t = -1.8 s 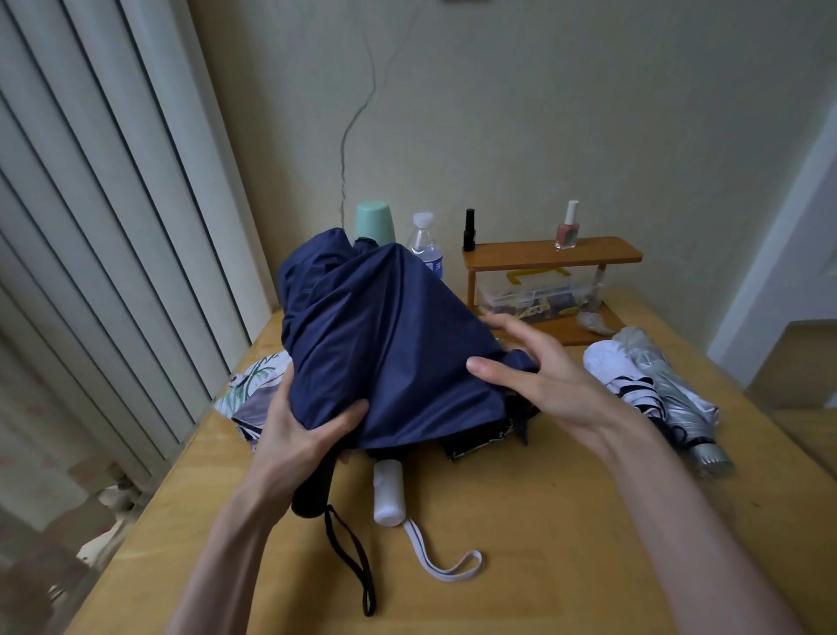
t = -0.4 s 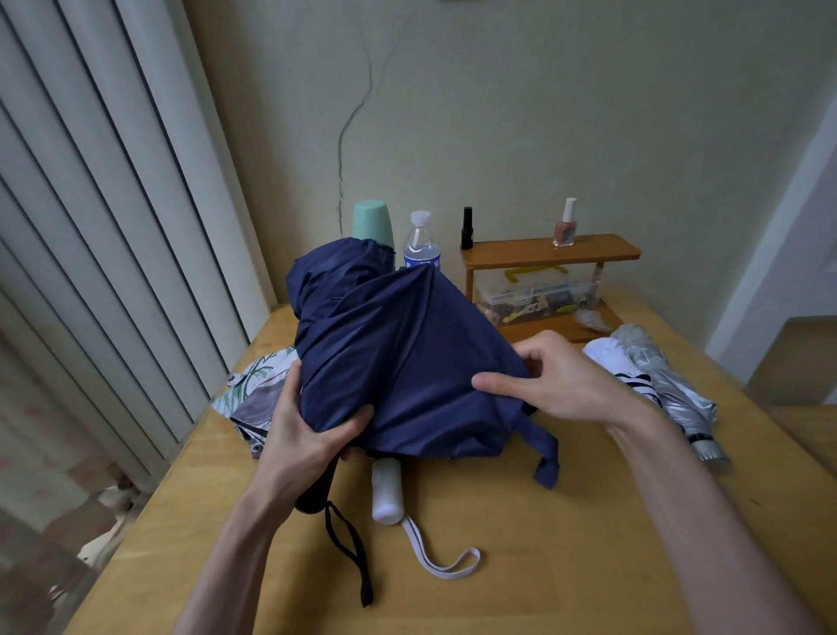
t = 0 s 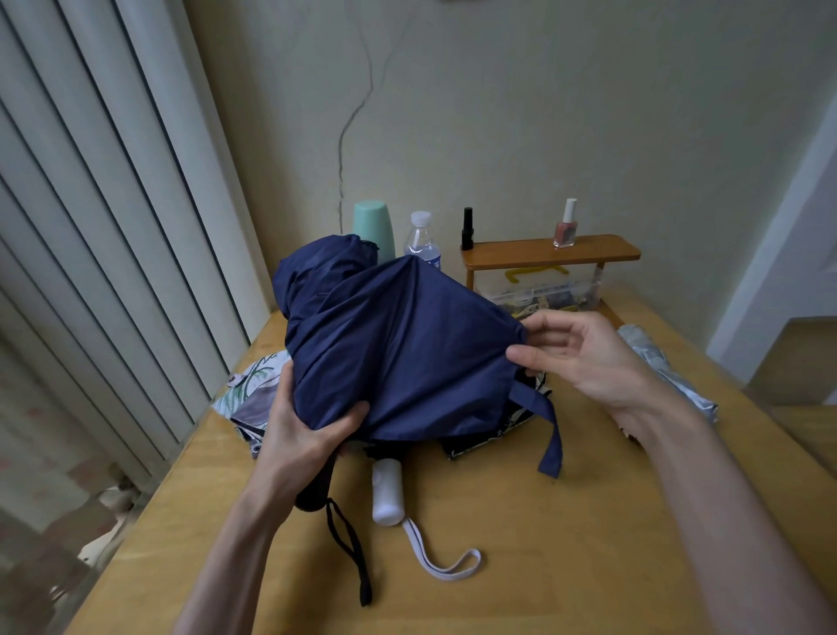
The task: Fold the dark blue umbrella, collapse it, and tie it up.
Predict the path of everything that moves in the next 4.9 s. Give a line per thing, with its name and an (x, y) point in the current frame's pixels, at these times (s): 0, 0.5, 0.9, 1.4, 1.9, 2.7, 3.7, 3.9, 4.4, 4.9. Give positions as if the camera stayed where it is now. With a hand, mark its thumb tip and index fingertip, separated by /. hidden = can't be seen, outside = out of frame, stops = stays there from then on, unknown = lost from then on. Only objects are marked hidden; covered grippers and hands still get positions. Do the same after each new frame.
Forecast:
dark blue folding umbrella: (364, 348) (349, 338) (349, 336) (334, 327) (336, 324) (323, 320) (321, 319) (354, 329) (355, 334) (346, 327)
left hand: (375, 412)/(320, 344) (367, 401)/(313, 349) (373, 395)/(319, 344) (360, 389)/(307, 348) (366, 389)/(314, 347) (352, 376)/(295, 345) (356, 381)/(302, 349) (382, 401)/(338, 351) (385, 396)/(330, 350) (369, 389)/(309, 342)
right hand: (510, 356)/(510, 334) (487, 323)/(480, 309) (497, 311)/(491, 300) (466, 337)/(463, 336) (477, 340)/(484, 311) (473, 366)/(479, 341) (489, 340)/(480, 328) (463, 324)/(459, 320) (486, 316)/(478, 307) (489, 334)/(484, 308)

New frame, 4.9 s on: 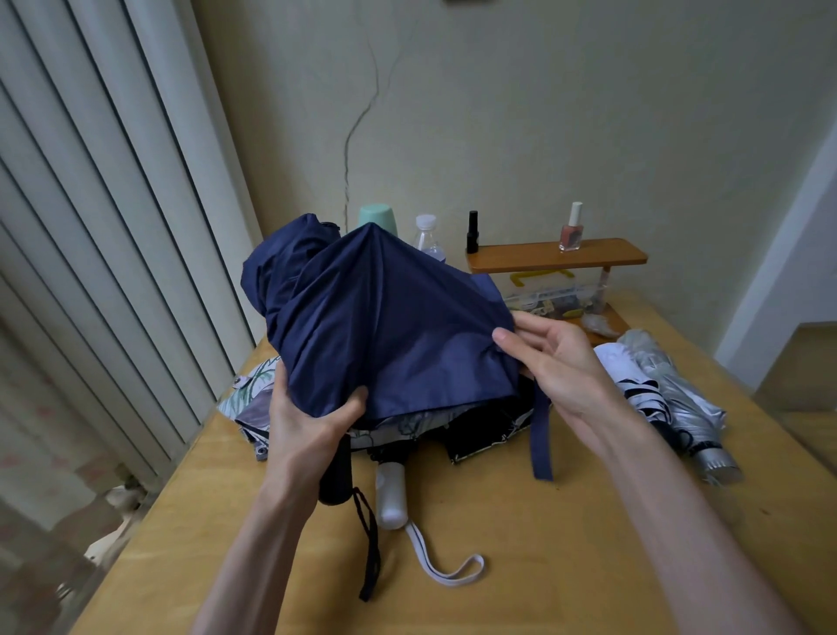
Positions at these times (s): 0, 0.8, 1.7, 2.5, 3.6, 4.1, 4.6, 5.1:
dark blue folding umbrella: (351, 330) (357, 333) (369, 349) (371, 358) (365, 354) (365, 347) (367, 350) (389, 362)
left hand: (373, 392)/(314, 345) (391, 401)/(332, 347) (377, 431)/(331, 349) (374, 428)/(326, 357) (361, 442)/(326, 372) (371, 431)/(323, 362) (377, 432)/(330, 363) (378, 443)/(332, 353)
right hand: (494, 338)/(489, 312) (493, 336)/(497, 320) (487, 341)/(484, 307) (506, 335)/(494, 339) (509, 336)/(498, 333) (502, 331)/(490, 312) (493, 343)/(485, 340) (493, 360)/(491, 359)

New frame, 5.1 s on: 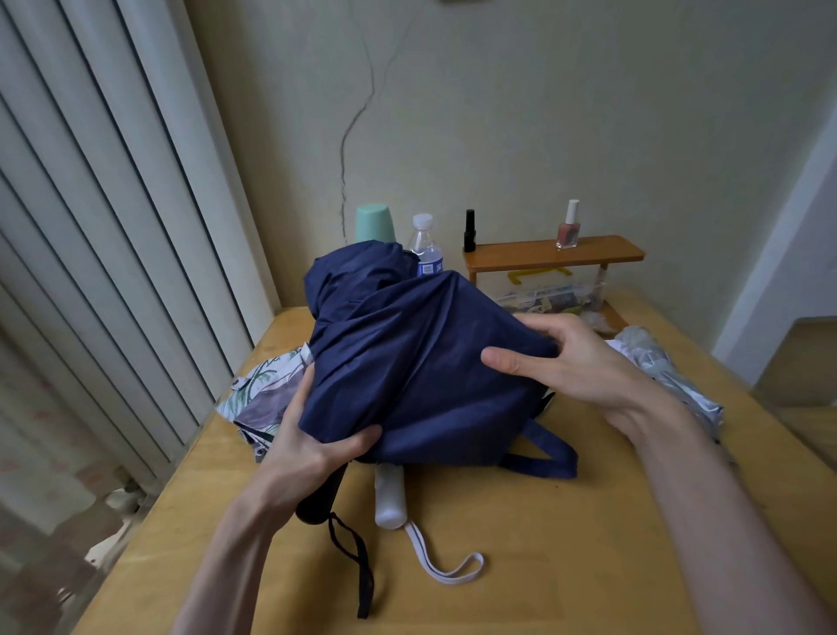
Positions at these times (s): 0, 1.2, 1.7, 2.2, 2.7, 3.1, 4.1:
dark blue folding umbrella: (387, 361) (369, 343) (375, 353) (362, 335) (365, 338) (414, 330) (352, 339)
left hand: (377, 443)/(330, 353) (397, 451)/(373, 403) (400, 389)/(399, 399) (373, 395)/(393, 399) (358, 376)/(386, 415) (341, 357)/(327, 350) (383, 373)/(367, 368)
right hand: (491, 359)/(489, 357) (440, 261)/(443, 230) (278, 243)/(262, 214) (337, 265)/(356, 235) (355, 252)/(360, 252) (369, 231)/(403, 237) (343, 303)/(355, 220)

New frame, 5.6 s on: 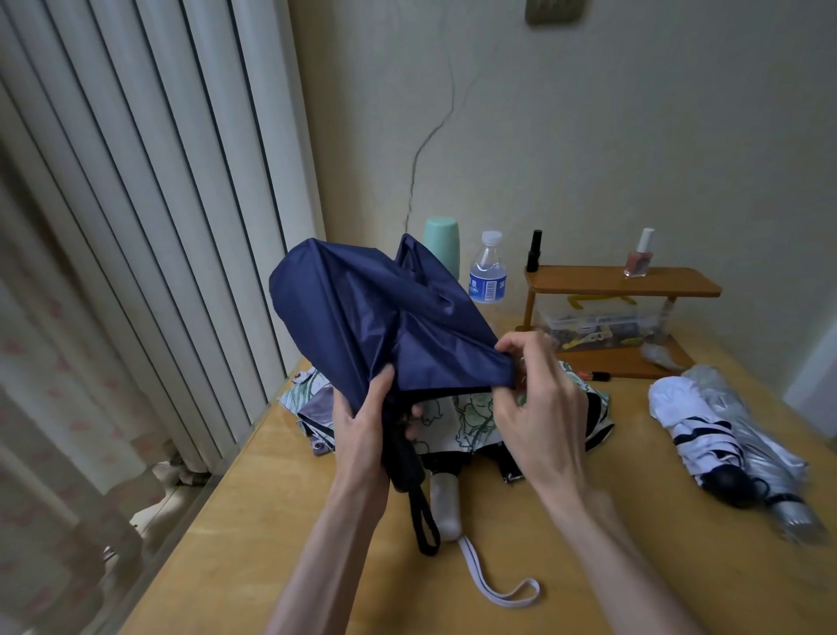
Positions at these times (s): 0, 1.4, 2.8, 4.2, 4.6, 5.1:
dark blue folding umbrella: (373, 334) (383, 329) (427, 361) (419, 357) (415, 354) (425, 360)
left hand: (401, 367)/(382, 367) (401, 372)/(362, 348) (431, 411)/(390, 354) (418, 407)/(370, 350) (418, 404)/(370, 353) (425, 410)/(380, 356)
right hand: (503, 383)/(504, 351) (526, 364)/(538, 333) (508, 370)/(510, 372) (537, 376)/(551, 370) (535, 359)/(530, 357) (541, 383)/(565, 370)

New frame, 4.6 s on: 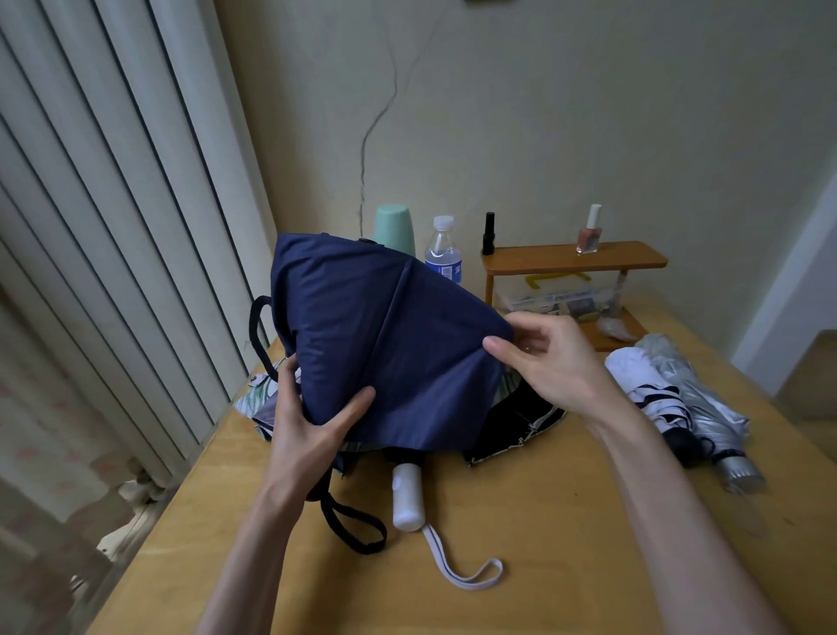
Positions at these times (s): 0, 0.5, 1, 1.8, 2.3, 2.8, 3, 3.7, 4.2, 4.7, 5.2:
dark blue folding umbrella: (366, 346) (376, 351) (377, 351) (378, 341) (371, 343) (364, 333) (353, 329) (393, 342) (402, 347) (396, 335) (387, 314)
left hand: (372, 397)/(320, 349) (379, 402)/(330, 351) (377, 403)/(334, 350) (387, 393)/(345, 352) (382, 387)/(346, 353) (374, 375)/(343, 349) (363, 370)/(337, 355) (405, 391)/(358, 357) (418, 431)/(368, 363) (450, 385)/(433, 410) (415, 394)/(415, 399)
right hand: (488, 341)/(483, 340) (494, 365)/(517, 350) (521, 332)/(514, 316) (521, 299)/(508, 297) (499, 305)/(490, 320) (489, 309)/(493, 343) (472, 337)/(468, 340) (519, 301)/(515, 303) (513, 277)/(518, 270) (326, 242)/(318, 233) (364, 224)/(382, 209)

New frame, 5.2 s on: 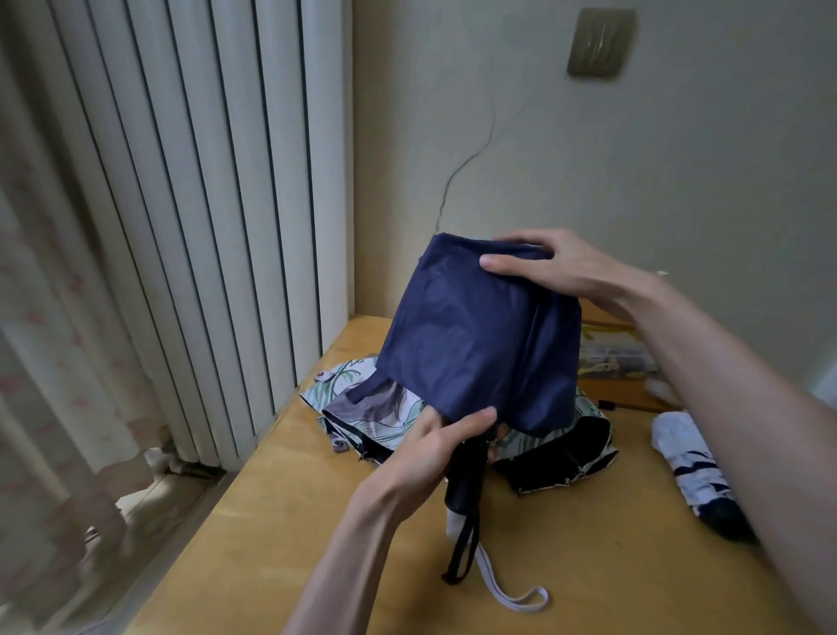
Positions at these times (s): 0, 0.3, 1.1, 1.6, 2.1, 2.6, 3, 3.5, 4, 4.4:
dark blue folding umbrella: (481, 340) (491, 351) (541, 353) (515, 375) (465, 357) (474, 357) (439, 344) (434, 342) stops
left hand: (500, 416)/(494, 421) (484, 382)/(496, 431) (553, 422)/(488, 341) (526, 419)/(502, 430) (467, 394)/(453, 411) (464, 389)/(453, 386) (436, 371)/(433, 383) (442, 376)/(432, 384) (450, 393)/(414, 376) (457, 391)/(417, 371)
right hand: (479, 261)/(485, 248) (465, 265)/(487, 289) (511, 245)/(535, 263) (482, 262)/(496, 274) (515, 340)/(519, 321) (550, 364)/(559, 333) (522, 406)/(531, 358) (555, 393)/(570, 375) (545, 383)/(562, 373) (547, 391)/(561, 377)

